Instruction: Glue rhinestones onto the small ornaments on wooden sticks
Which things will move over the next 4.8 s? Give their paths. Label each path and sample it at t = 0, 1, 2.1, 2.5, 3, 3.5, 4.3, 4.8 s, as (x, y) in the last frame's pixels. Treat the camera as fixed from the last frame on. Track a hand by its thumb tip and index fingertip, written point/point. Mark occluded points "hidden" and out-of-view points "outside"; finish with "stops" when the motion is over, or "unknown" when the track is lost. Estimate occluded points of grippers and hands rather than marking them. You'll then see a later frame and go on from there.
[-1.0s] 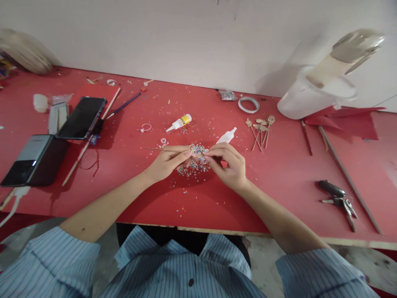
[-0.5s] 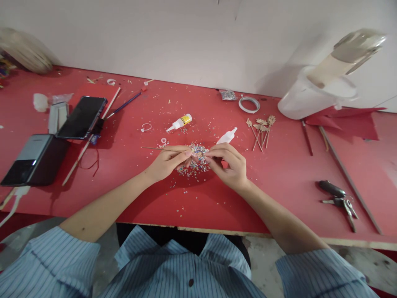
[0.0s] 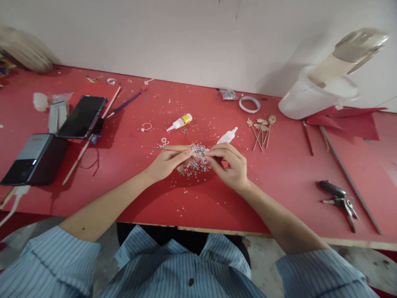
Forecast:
wooden stick with small ornament: (169, 149) (168, 145) (163, 139) (165, 140) (164, 141) (166, 141) (167, 149) (166, 150)
white glue bottle with yellow label: (228, 137) (228, 137) (228, 137) (228, 137) (228, 137) (232, 138) (219, 152) (216, 153)
thin dark tweezers: (215, 156) (221, 151) (219, 156) (215, 154) (223, 163) (223, 163) hidden hidden
left hand: (192, 151)/(196, 162) (189, 145)/(196, 156) (184, 140)/(190, 151) (185, 142)/(191, 153) (185, 141)/(191, 152) (186, 142)/(192, 153) (188, 147)/(193, 158) (189, 147)/(194, 158)
right hand: (208, 158)/(207, 157) (213, 151)/(211, 148) (213, 152)/(214, 153) (214, 154)/(219, 156) (245, 131)/(249, 130) (226, 136)/(223, 135) (219, 146)/(215, 153) (219, 151)/(221, 151)

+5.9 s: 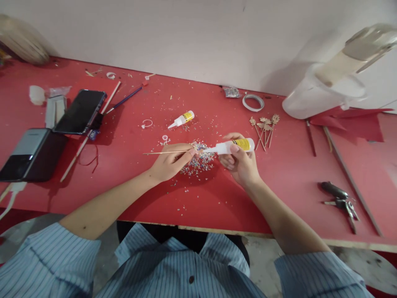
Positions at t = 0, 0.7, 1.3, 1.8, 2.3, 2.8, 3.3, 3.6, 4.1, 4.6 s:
white glue bottle with yellow label: (231, 147) (223, 146) (224, 146) (224, 146) (227, 149) (227, 148) (222, 146) (223, 145) (233, 134) (236, 136)
right hand: (231, 145)/(228, 143) (223, 143)/(228, 155) (224, 144)/(223, 152) (224, 145)/(219, 146) (222, 151)/(222, 146) (223, 149)/(222, 145) (221, 144)/(226, 152) (224, 142)/(226, 152) (230, 140)/(241, 132) (222, 141)/(232, 125)

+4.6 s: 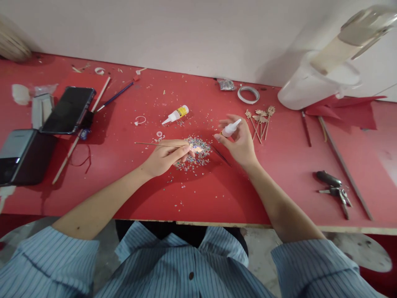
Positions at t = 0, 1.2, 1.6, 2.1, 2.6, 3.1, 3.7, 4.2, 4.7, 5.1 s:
wooden stick with small ornament: (166, 146) (162, 138) (159, 141) (160, 138) stops
thin dark tweezers: (221, 156) (218, 160) (222, 173) (228, 175) (228, 177) (228, 176) (228, 175) (227, 176) (219, 169) (209, 146)
left hand: (189, 146)/(194, 158) (185, 139)/(191, 151) (184, 150)/(186, 163) (179, 145)/(181, 154) (180, 144)/(182, 155) (180, 144)/(182, 155) (181, 144)/(183, 156) (180, 144)/(183, 156) (183, 141)/(185, 154) (185, 143)/(187, 155)
right hand: (217, 134)/(227, 118) (215, 161)/(213, 154) (221, 172)/(218, 171) (219, 172)/(215, 172) (219, 173)/(215, 175) (219, 173)/(215, 174) (217, 174)/(213, 174) (218, 173)/(214, 175) (210, 166)/(207, 167) (202, 146)/(199, 146)

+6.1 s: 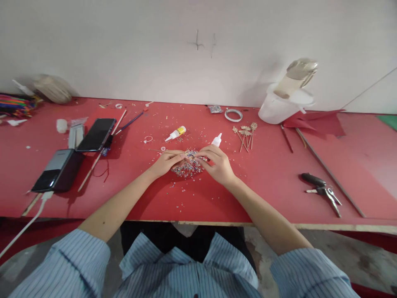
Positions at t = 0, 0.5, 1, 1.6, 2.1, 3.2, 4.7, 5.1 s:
wooden stick with small ornament: (172, 154) (172, 154) (172, 153) (169, 154) (175, 164) (177, 164) (174, 168) (173, 168)
thin dark tweezers: (203, 157) (203, 157) (203, 157) (202, 148) (205, 150) (200, 151) (200, 158) (200, 157)
left hand: (185, 155)/(189, 163) (185, 154)/(190, 163) (185, 154)/(190, 162) (184, 152)/(190, 160) (191, 162)/(194, 165) (184, 155)/(182, 154) stops
right hand: (197, 159)/(195, 158) (198, 158)/(195, 158) (197, 159)/(194, 158) (203, 152)/(202, 151) (201, 152)/(203, 158) (194, 150)/(192, 147) (193, 156)/(191, 156) (193, 155)/(191, 155)

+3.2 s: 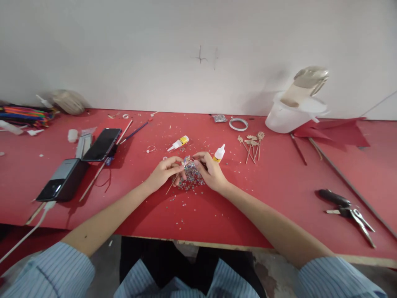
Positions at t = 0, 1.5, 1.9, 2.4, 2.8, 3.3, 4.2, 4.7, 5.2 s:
thin dark tweezers: (202, 162) (202, 169) stops
right hand: (195, 162)/(194, 158) (194, 168)/(193, 167) stops

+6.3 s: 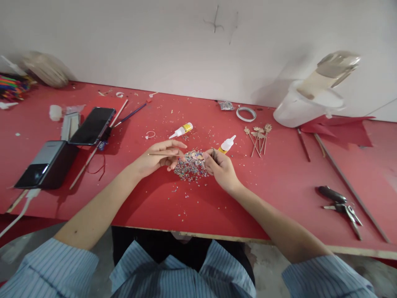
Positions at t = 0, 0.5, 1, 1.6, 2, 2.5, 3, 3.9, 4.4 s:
wooden stick with small ornament: (174, 156) (173, 146) stops
thin dark tweezers: (213, 156) (207, 166) (210, 162) (206, 165) (206, 164) (209, 163) stops
left hand: (178, 152)/(185, 149) (186, 151)/(185, 164) stops
right hand: (205, 154)/(208, 163) (196, 162)/(198, 169) (203, 161)/(200, 159) stops

